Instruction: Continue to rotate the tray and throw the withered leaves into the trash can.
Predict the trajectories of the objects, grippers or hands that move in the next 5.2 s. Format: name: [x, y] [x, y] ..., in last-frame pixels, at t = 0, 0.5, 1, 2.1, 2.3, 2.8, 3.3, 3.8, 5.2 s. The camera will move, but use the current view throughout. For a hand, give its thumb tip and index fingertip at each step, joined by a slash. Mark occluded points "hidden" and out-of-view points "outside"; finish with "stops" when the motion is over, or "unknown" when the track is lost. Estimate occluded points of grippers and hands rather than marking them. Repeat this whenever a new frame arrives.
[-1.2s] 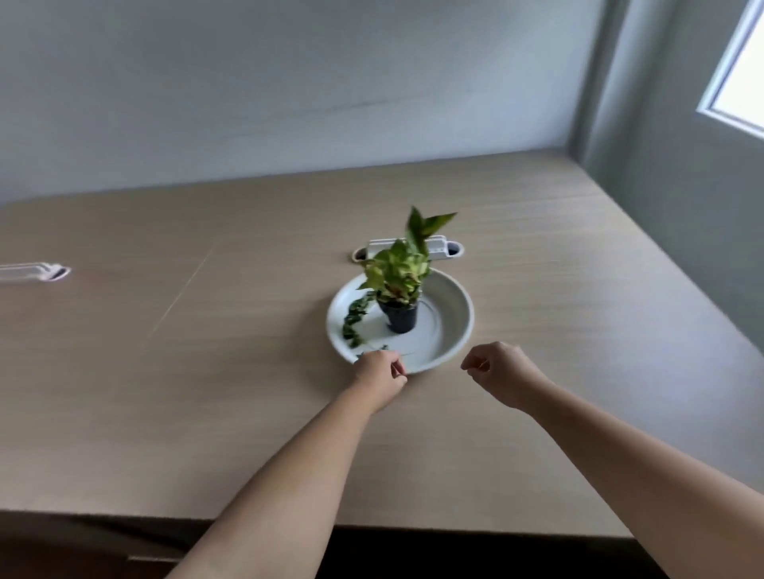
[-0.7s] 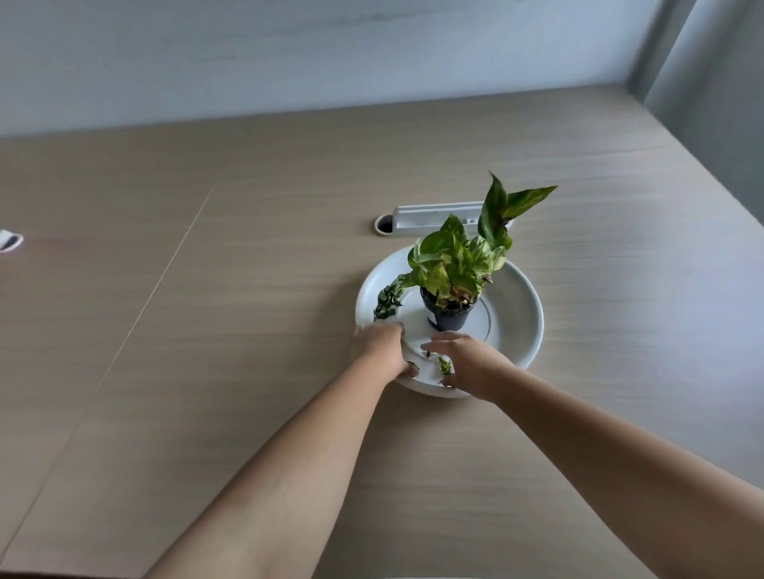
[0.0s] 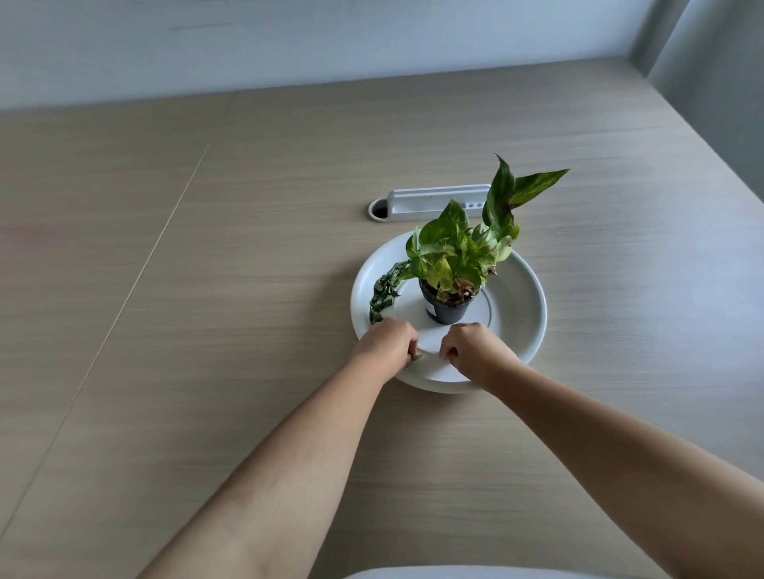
small bunch of withered leaves: [415, 356] [467, 355] outside hidden hidden hidden hidden hidden hidden
left hand: [403, 356]/[410, 357] [449, 352]/[456, 352] outside outside outside outside [563, 461]/[550, 427] [383, 370]/[393, 354] [432, 396]/[421, 373]
right hand: [459, 348]/[442, 354] [532, 351]/[515, 351] outside outside outside outside [707, 460]/[672, 454] [468, 393]/[453, 377] [541, 352]/[499, 348]

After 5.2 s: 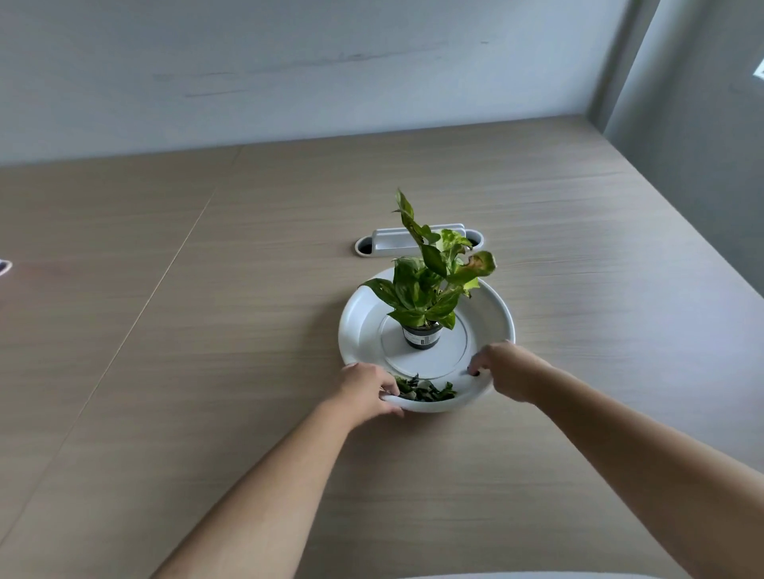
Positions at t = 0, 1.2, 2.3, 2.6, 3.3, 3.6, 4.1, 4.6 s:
bunch of dark withered leaves: [409, 388] [406, 381] outside outside outside hidden hidden hidden
bunch of dark withered leaves: [437, 393] [426, 386] outside outside outside hidden hidden hidden
left hand: [406, 410]/[398, 390] [387, 380]/[403, 379] outside outside outside outside outside [529, 469]/[523, 460]
right hand: [503, 368]/[468, 366] [441, 385]/[426, 387] outside outside outside outside outside [662, 472]/[642, 471]

